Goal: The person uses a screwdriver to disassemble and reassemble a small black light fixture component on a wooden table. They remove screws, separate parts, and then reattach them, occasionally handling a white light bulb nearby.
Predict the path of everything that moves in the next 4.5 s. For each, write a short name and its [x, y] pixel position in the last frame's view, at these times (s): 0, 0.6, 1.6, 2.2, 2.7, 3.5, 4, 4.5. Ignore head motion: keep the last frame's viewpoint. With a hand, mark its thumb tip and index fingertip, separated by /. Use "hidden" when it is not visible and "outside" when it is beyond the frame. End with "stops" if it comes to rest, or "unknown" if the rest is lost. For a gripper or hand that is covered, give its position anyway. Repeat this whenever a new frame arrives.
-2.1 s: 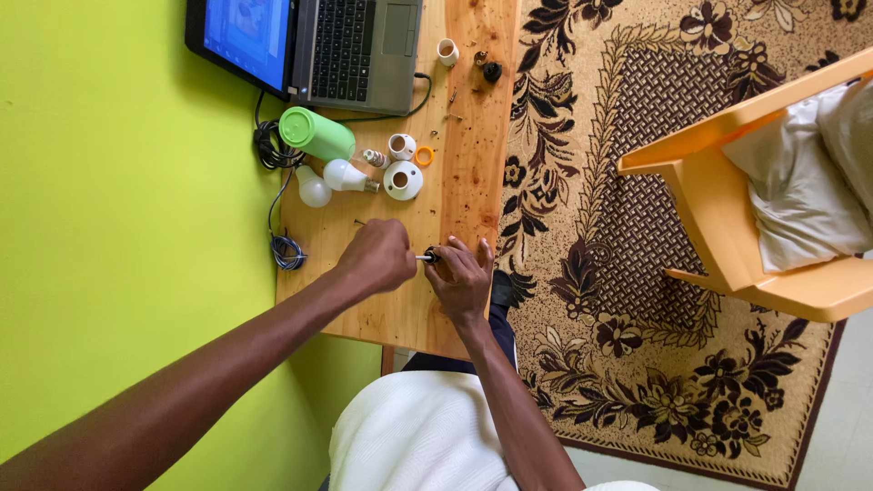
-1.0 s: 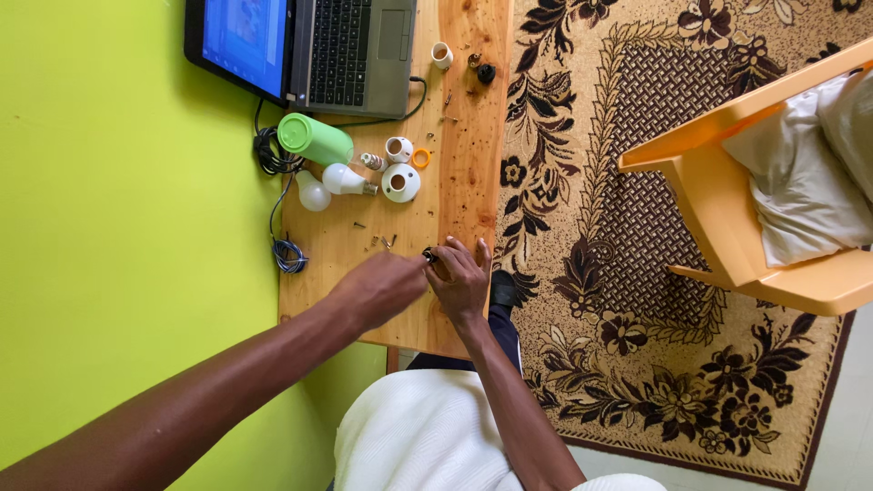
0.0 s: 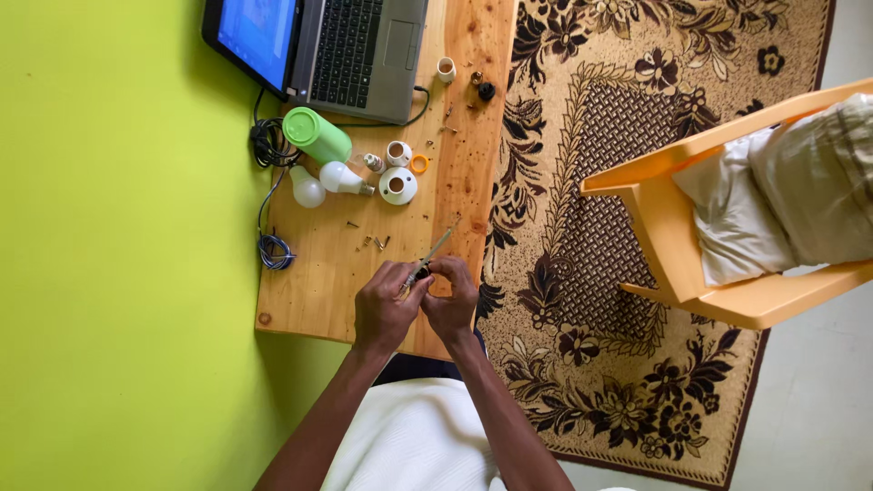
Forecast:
clear-handled screwdriver: [424, 262] [418, 261] [399, 309] [398, 305] [399, 290] [400, 270] [393, 279] [389, 278]
small black lamp socket insert: [423, 271] [422, 270] [435, 255] [433, 256] [428, 256] [429, 256] [428, 255] [426, 261]
left hand: [428, 281]/[420, 265] [427, 279]/[412, 257] [400, 333]/[400, 306] [395, 330]/[396, 302] [398, 312]/[398, 297] [378, 291]/[393, 278] [389, 291]/[376, 294] [385, 287]/[362, 294]
right hand: [418, 275]/[433, 266] [418, 277]/[432, 262] [427, 262]/[443, 251] [424, 264]/[440, 252] [425, 265]/[433, 253] stops

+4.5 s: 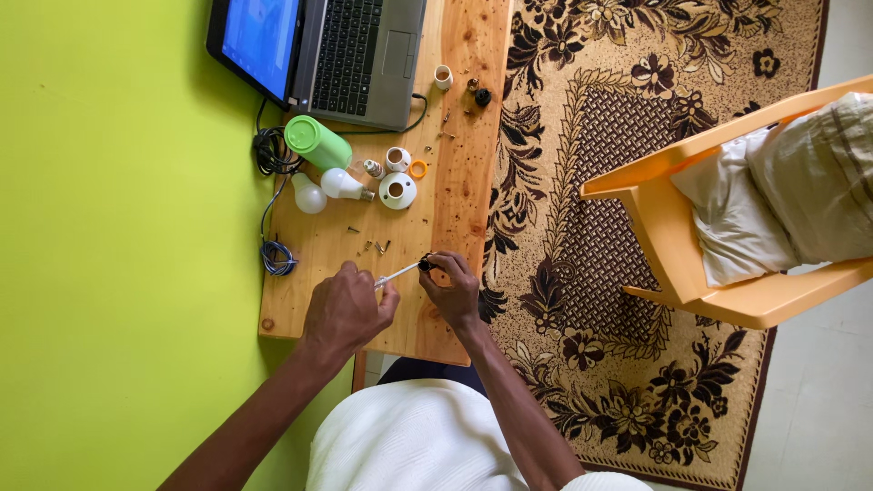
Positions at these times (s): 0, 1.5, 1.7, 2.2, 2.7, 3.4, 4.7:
clear-handled screwdriver: [390, 278] [398, 279] [400, 276] [396, 262] [410, 250] [410, 307] [409, 303]
small black lamp socket insert: [426, 263] [427, 266] [427, 267] [431, 260] [422, 267] [465, 249] [457, 252]
left hand: [386, 287]/[363, 293] [389, 290]/[381, 293] [380, 285]/[383, 281] [391, 285]/[378, 270] [431, 278]/[413, 269] [403, 335]/[397, 309] [400, 330]/[400, 300]
right hand: [423, 273]/[431, 257] [421, 275]/[431, 259] [421, 276]/[431, 261] [423, 273]/[432, 253] [427, 280]/[427, 248] [487, 246]/[461, 237] [476, 249]/[450, 244]

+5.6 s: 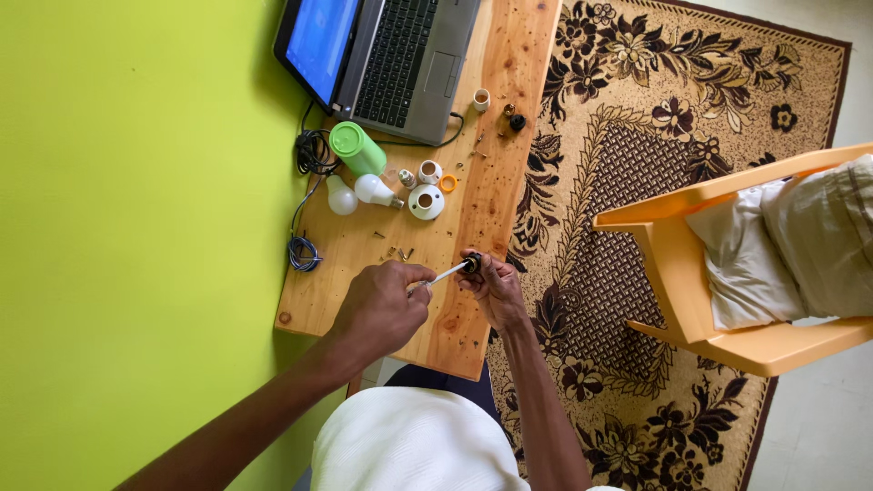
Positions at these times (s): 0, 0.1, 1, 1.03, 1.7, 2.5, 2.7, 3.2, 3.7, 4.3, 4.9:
clear-handled screwdriver: [435, 280] [435, 280] [434, 277] [434, 277] [440, 276] [443, 273] [450, 270] [450, 269] [436, 270] [446, 277] [447, 284]
left hand: [426, 289]/[429, 277] [426, 291]/[427, 279] [427, 284]/[431, 276] [426, 285]/[430, 279] [424, 297]/[432, 281] [431, 277]/[421, 288] [433, 280]/[428, 289] [433, 295]/[430, 290] [423, 280]/[424, 273] [438, 288]/[431, 289] [443, 301]/[437, 286]
right hand: [488, 257]/[465, 255] [487, 257]/[465, 254] [477, 260]/[456, 261] [477, 259]/[456, 260] [475, 258]/[456, 256] [472, 255]/[450, 253] [470, 257]/[450, 256] [469, 257]/[448, 255] [469, 254]/[447, 253] [470, 253]/[454, 243] [476, 249]/[461, 239]

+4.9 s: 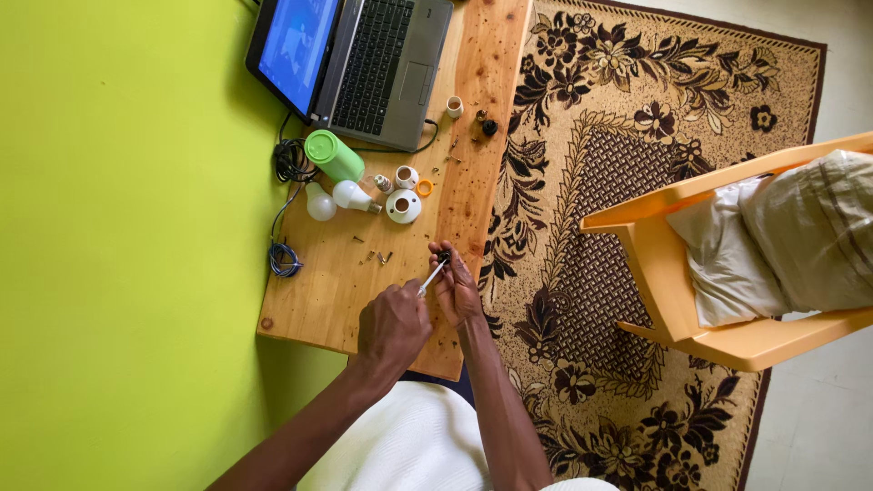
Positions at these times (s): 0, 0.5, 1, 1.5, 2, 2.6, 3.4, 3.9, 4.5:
left hand: [420, 301]/[415, 287] [424, 295]/[418, 307] [423, 301]/[418, 283] [421, 304]/[427, 285] [416, 294]/[424, 282] [412, 302]/[420, 282] [421, 297]/[417, 311] [417, 294]/[423, 287] [409, 310]/[422, 284]

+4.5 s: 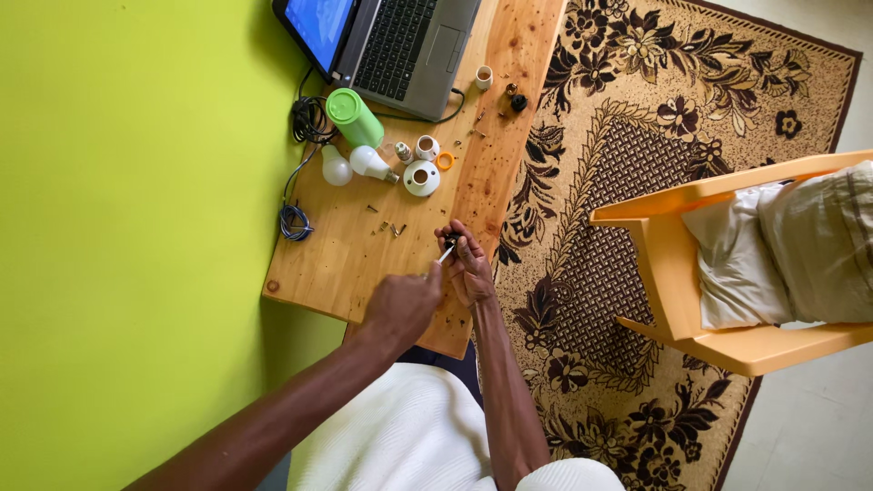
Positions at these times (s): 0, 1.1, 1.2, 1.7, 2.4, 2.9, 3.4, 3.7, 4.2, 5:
clear-handled screwdriver: [442, 258] [439, 264] [439, 263] [439, 268] [439, 272] [434, 274] [434, 266] [423, 278] [426, 276] [443, 282]
left hand: [421, 289]/[435, 264] [426, 291]/[430, 270] [427, 286]/[433, 266] [438, 306]/[424, 272] [427, 299]/[434, 273] [421, 282]/[431, 306] [422, 286]/[419, 275] [429, 286]/[414, 297] [427, 283]/[421, 286] [448, 290]/[443, 262]

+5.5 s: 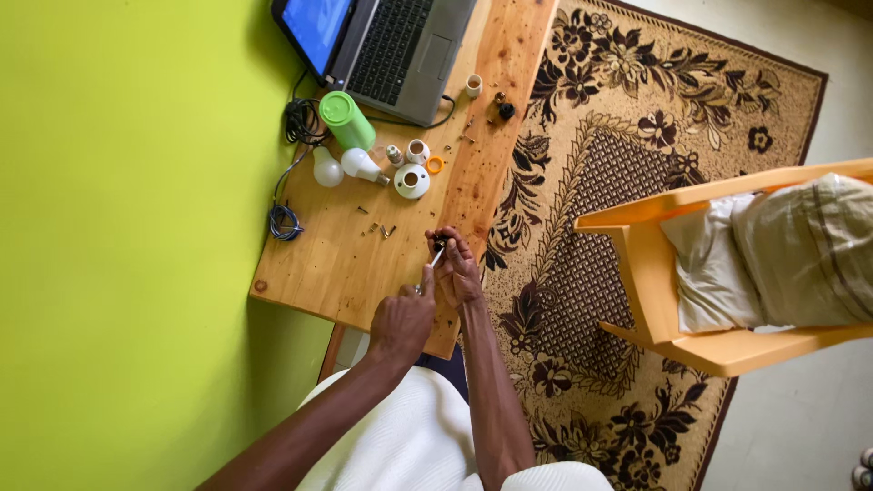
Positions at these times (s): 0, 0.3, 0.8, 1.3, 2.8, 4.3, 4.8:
clear-handled screwdriver: [431, 267] [432, 277] [428, 266] [433, 280] [439, 285] [431, 286] [440, 286]
small black lamp socket insert: [441, 244] [445, 243] [439, 243] [457, 251] [452, 265] stops
left hand: [416, 295]/[425, 263] [427, 298]/[426, 274] [410, 296]/[427, 264] [426, 301]/[428, 272] [429, 290]/[439, 286] [421, 291]/[438, 283] [419, 318]/[437, 288]
right hand: [451, 242]/[446, 232] [454, 240]/[448, 228] [449, 239]/[440, 230] [476, 232]/[448, 245] [454, 249]/[449, 258] stops

